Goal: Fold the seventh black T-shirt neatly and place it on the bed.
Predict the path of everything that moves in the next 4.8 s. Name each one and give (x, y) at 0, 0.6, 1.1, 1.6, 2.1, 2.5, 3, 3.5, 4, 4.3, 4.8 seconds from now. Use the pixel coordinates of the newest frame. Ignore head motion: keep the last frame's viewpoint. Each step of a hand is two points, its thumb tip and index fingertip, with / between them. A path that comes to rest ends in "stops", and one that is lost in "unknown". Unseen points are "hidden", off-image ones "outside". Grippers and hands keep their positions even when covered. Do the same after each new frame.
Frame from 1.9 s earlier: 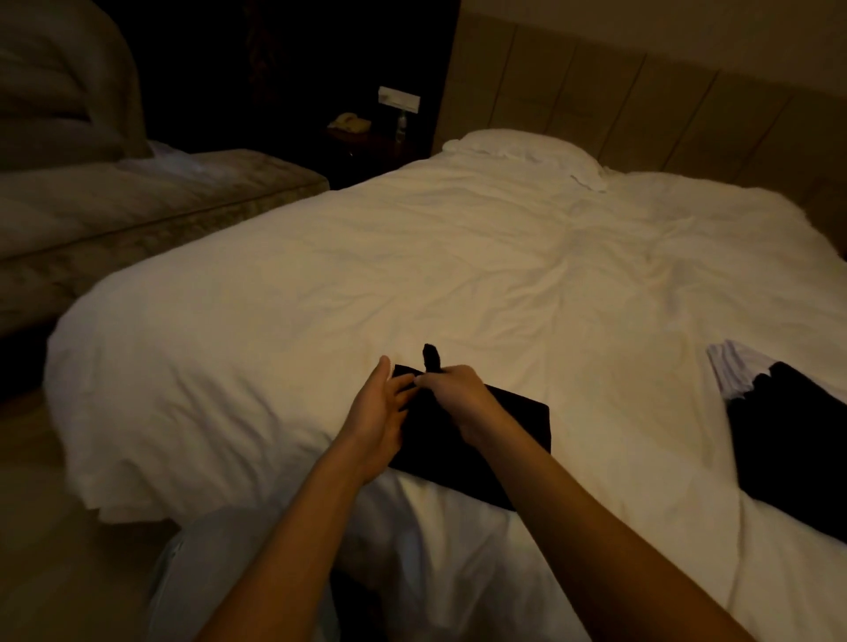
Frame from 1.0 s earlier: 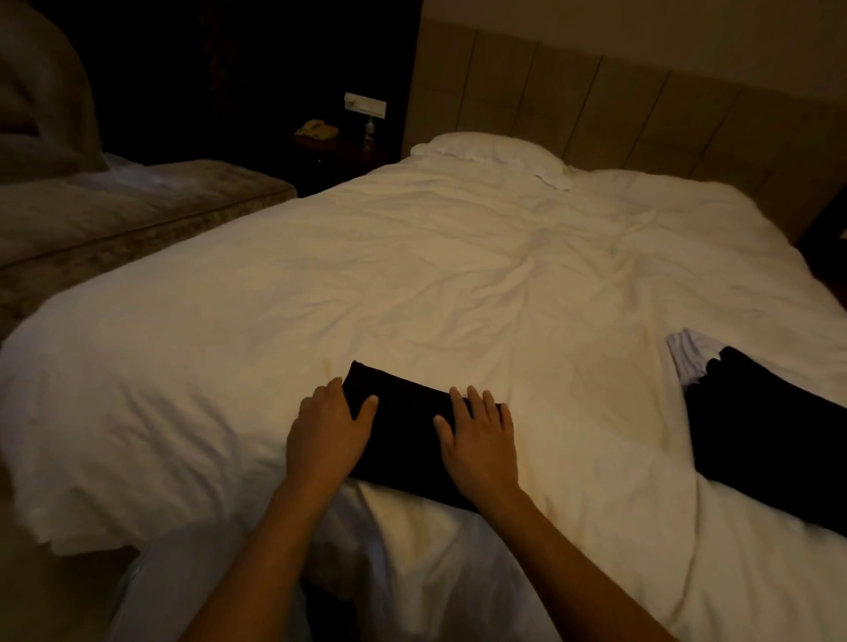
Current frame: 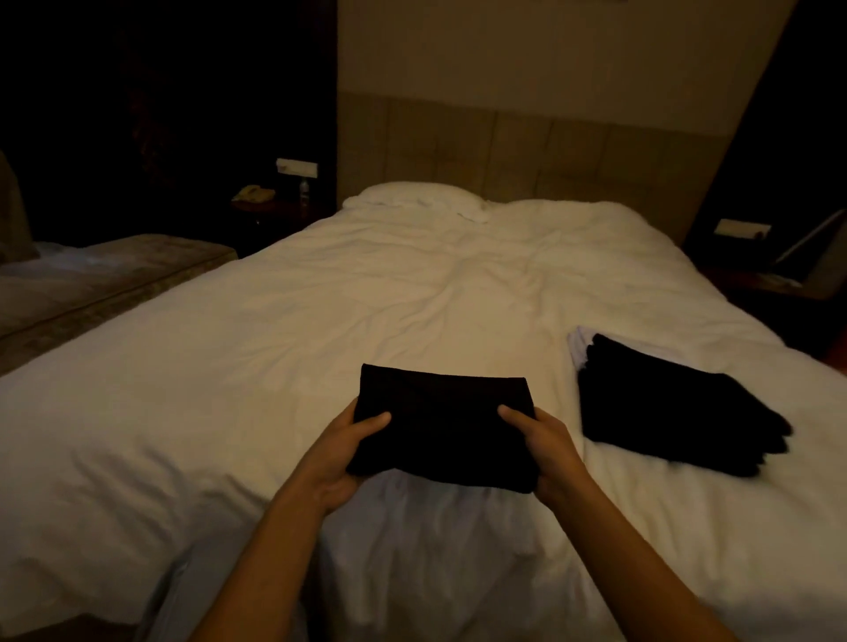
folded black T-shirt: (445, 426) (664, 383) (683, 372) (678, 384) hidden hidden hidden hidden hidden hidden hidden
stack of folded black T-shirts: (675, 394) (675, 394) (675, 394) (675, 394) (596, 419) (595, 418) (596, 420) (611, 422) (606, 413) (607, 414) (619, 390)
left hand: (392, 421)/(397, 399) (612, 346)/(620, 338) (644, 339)/(643, 344) (652, 358)/(616, 356) (651, 371)/(644, 391) (658, 373)/(646, 402) (657, 378)/(646, 404) (670, 374)/(646, 402) (644, 371)/(632, 381) (672, 371)/(643, 384) (673, 367)/(641, 389)
right hand: (497, 410)/(496, 408) (724, 377)/(716, 377) (737, 363)/(736, 371) (729, 387)/(746, 394) (721, 399)/(713, 423) (723, 401)/(715, 427) (723, 405)/(712, 425) (736, 409)/(717, 427) (739, 401)/(747, 419) (736, 398)/(735, 416) (757, 370)/(745, 377)

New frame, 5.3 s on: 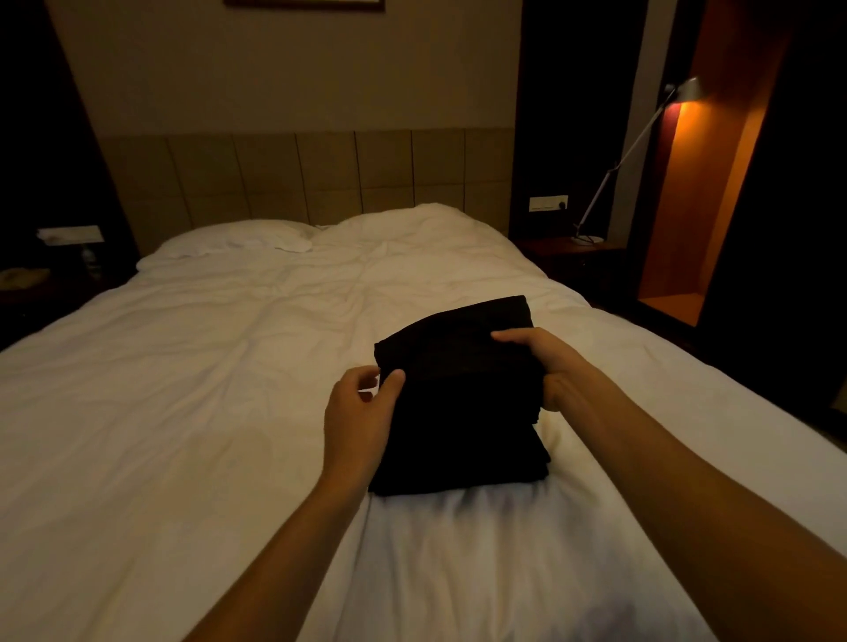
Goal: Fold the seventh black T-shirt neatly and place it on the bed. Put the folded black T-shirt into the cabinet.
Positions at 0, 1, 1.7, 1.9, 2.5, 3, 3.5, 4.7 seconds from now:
stack of folded black T-shirts: (461, 367) (453, 377) (370, 375) (373, 371) (449, 296) (674, 37) outside outside
left hand: (396, 370)/(384, 371) (319, 397)/(390, 379) (239, 339)/(309, 377) (289, 330)/(323, 371) (401, 278)/(405, 296) (605, 14)/(590, 67) outside outside
right hand: (488, 342)/(487, 348) (505, 352)/(502, 356) (462, 343)/(457, 355) (444, 347)/(442, 358) (495, 287)/(491, 296) (740, 26)/(725, 59) outside outside

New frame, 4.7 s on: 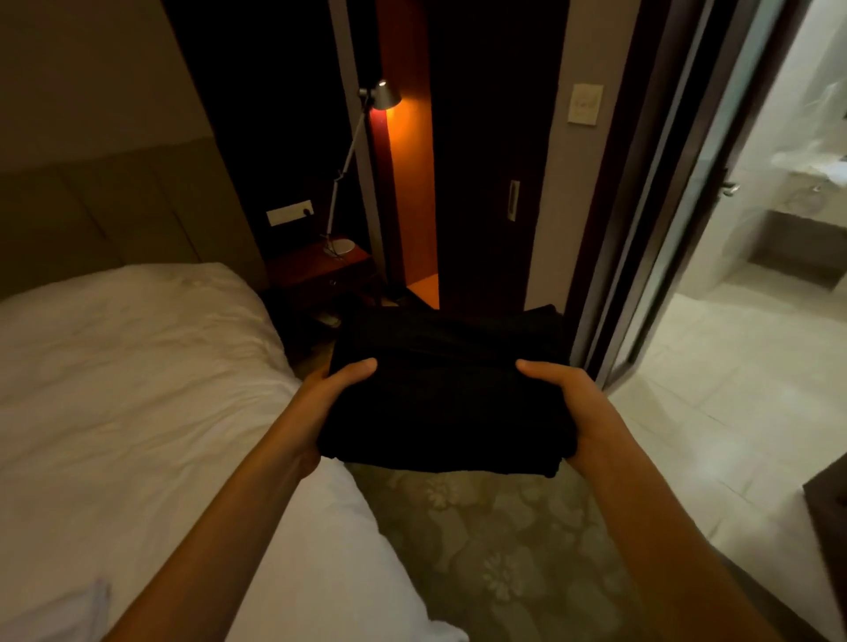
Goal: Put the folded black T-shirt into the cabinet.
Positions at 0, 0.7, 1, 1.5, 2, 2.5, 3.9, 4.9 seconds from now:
stack of folded black T-shirts: (447, 392) (432, 271) (411, 219) (396, 169) (365, 155) (341, 149) (411, 266) (425, 286)
left hand: (376, 363)/(377, 356) (382, 252)/(379, 254) (369, 207)/(370, 213) (368, 155)/(362, 169) (338, 146)/(338, 151) (319, 143)/(320, 149) (400, 262)/(398, 264) (415, 283)/(414, 285)
right hand: (513, 370)/(511, 368) (471, 239)/(469, 247) (443, 189)/(442, 201) (418, 150)/(413, 161) (383, 139)/(379, 149) (354, 137)/(356, 147) (420, 262)/(424, 265) (435, 279)/(449, 285)

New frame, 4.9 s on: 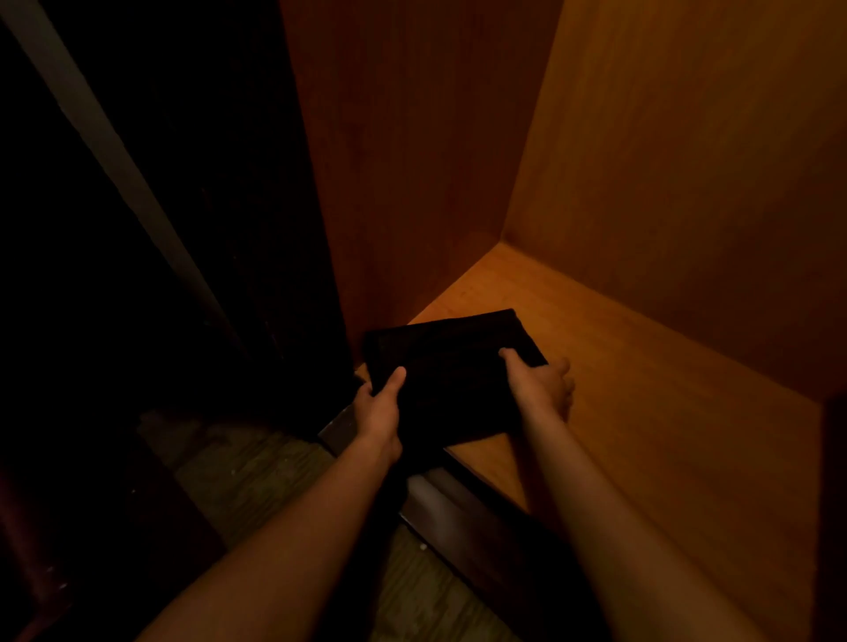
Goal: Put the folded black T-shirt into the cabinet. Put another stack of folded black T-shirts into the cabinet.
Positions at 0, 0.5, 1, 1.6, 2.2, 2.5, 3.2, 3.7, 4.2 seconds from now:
stack of folded black T-shirts: (453, 376) (451, 351) (442, 342) (449, 337) (463, 324) (463, 324) (463, 324) (463, 324) hidden
left hand: (405, 372)/(397, 371) (423, 371)/(412, 374) (404, 346)/(386, 366) (428, 354)/(414, 323) (425, 340)/(404, 303) (403, 291)/(360, 210) unknown
right hand: (504, 348)/(563, 362) (466, 351)/(497, 355) (472, 344)/(489, 344) (474, 343)/(479, 349) (484, 326)/(518, 303) (524, 276)/(573, 210) unknown

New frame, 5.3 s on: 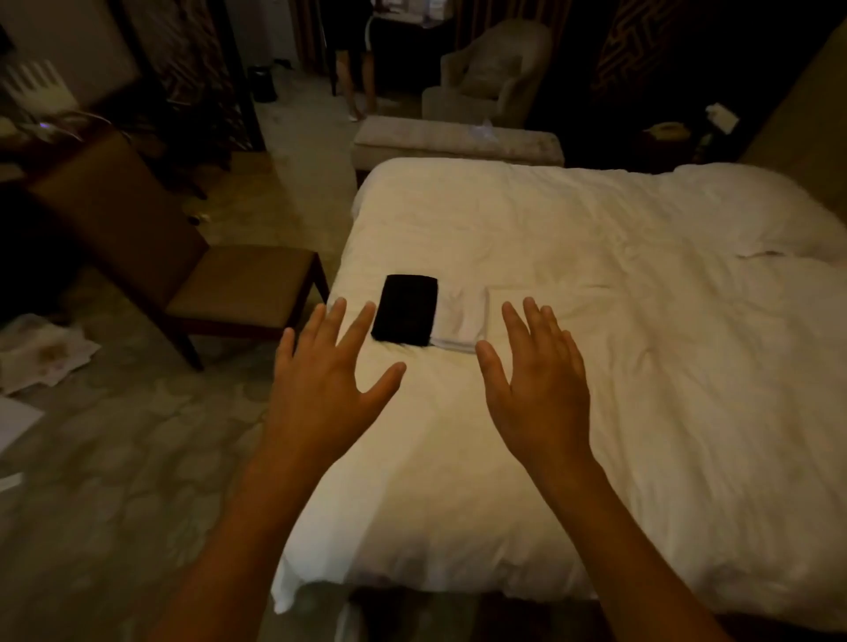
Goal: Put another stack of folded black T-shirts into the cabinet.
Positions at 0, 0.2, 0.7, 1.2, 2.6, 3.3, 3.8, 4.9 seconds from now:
stack of folded black T-shirts: (406, 310) (406, 310) (406, 310) (405, 302) (397, 298) (534, 294) outside outside
left hand: (401, 362)/(369, 295) (359, 304)/(342, 260) (385, 262)/(371, 245) (394, 291)/(382, 287) (387, 260)/(382, 262) (530, 224)/(528, 245) outside outside
right hand: (484, 340)/(509, 300) (428, 291)/(459, 266) (419, 268)/(434, 256) (410, 298)/(425, 292) (403, 276)/(411, 278) (554, 261)/(570, 269) outside outside

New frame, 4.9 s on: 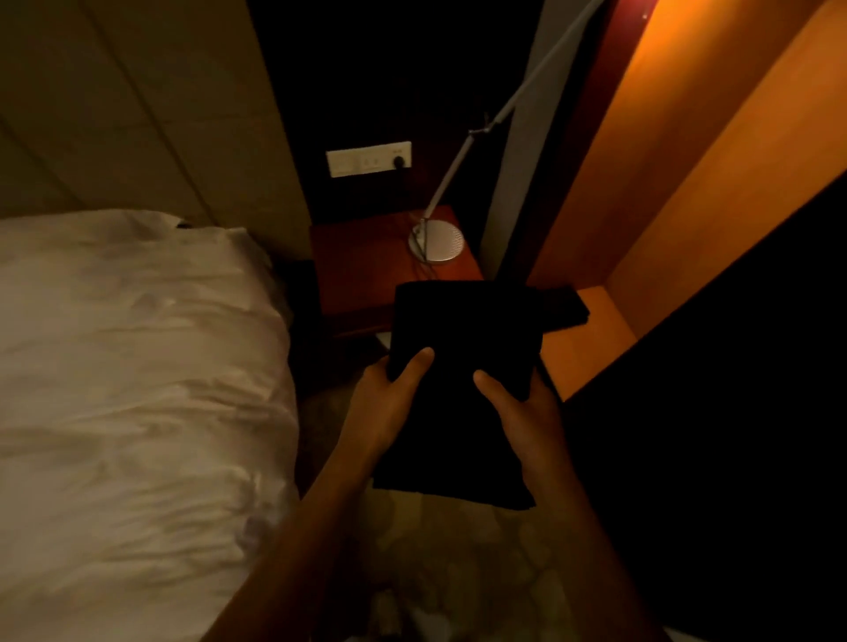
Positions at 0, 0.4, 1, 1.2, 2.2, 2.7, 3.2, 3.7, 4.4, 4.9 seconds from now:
stack of folded black T-shirts: (459, 392) (567, 331) (601, 262) (596, 245) (548, 322) (560, 320) (569, 310) (564, 306) (577, 300) (581, 302)
left hand: (429, 352)/(431, 369) (552, 291)/(549, 300) (589, 230)/(587, 235) (591, 217)/(585, 227) (543, 308)/(543, 310) (557, 306)/(558, 309) (564, 296)/(564, 300) (561, 296)/(557, 288) (564, 279)/(568, 288) (568, 285)/(574, 294)
right hand: (470, 373)/(486, 357) (585, 312)/(588, 308) (615, 250)/(620, 258) (610, 235)/(615, 252) (552, 319)/(561, 328) (566, 318)/(575, 323) (578, 305)/(587, 312) (575, 303)/(578, 314) (590, 302)/(588, 302) (590, 302)/(590, 306)

